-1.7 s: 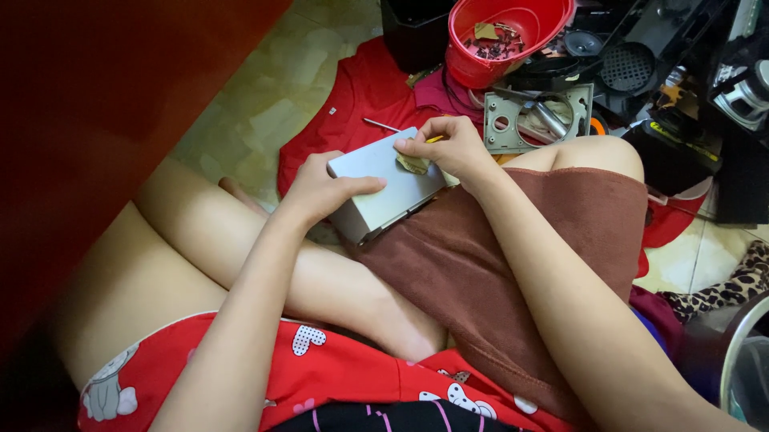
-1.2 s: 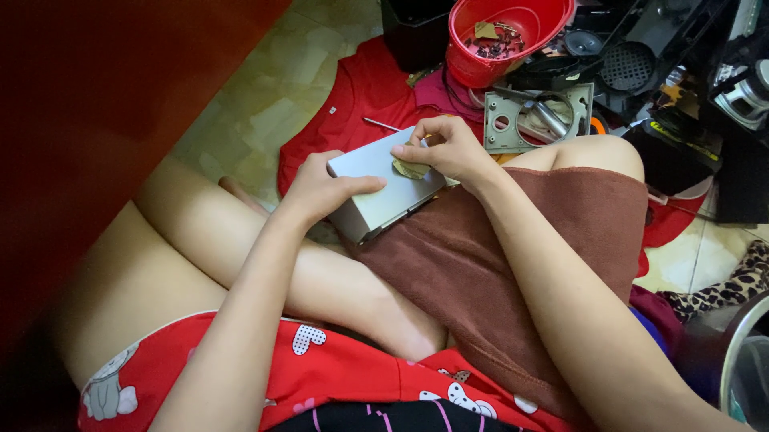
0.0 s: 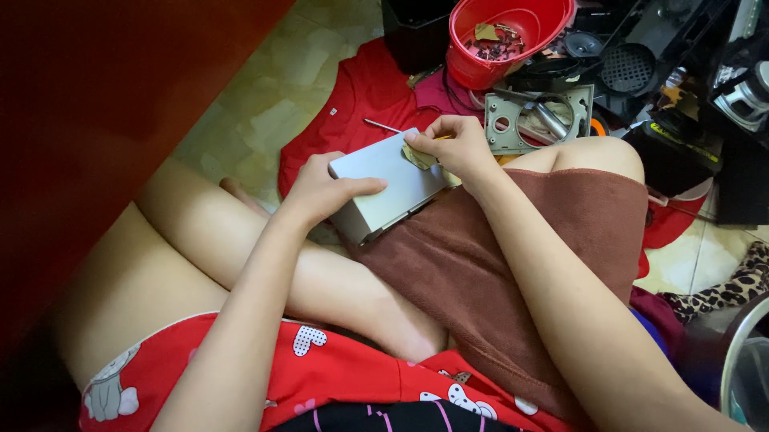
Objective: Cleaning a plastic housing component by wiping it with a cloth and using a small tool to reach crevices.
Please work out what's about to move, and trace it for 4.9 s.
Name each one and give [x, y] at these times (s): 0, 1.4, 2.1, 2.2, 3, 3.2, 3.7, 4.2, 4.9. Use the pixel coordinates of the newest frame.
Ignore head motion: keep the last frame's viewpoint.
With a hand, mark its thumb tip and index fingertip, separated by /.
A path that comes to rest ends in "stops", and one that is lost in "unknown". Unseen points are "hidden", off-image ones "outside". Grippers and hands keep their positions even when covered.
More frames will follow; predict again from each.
silver plastic housing: [384, 187] [378, 183] [369, 195] [368, 196] [366, 196] [367, 198] [370, 198] stops
small yellowish cloth: [418, 156] [413, 169] [393, 187] [389, 190] [369, 181] [369, 183] [372, 183] [370, 179] [382, 180]
left hand: [387, 189]/[362, 173] [341, 143]/[350, 154] [325, 151]/[332, 167] [325, 152]/[330, 173] [328, 152]/[331, 175] [332, 152]/[332, 176] [332, 152]/[334, 177] [335, 150]/[337, 175] [335, 150]/[340, 171]
right hand: [407, 140]/[424, 144] [395, 158]/[410, 149] [372, 178]/[383, 168] [367, 181]/[379, 171] [358, 166]/[379, 167] [355, 174]/[380, 172] [357, 173]/[383, 174] [356, 170]/[385, 174] [368, 174]/[394, 174]

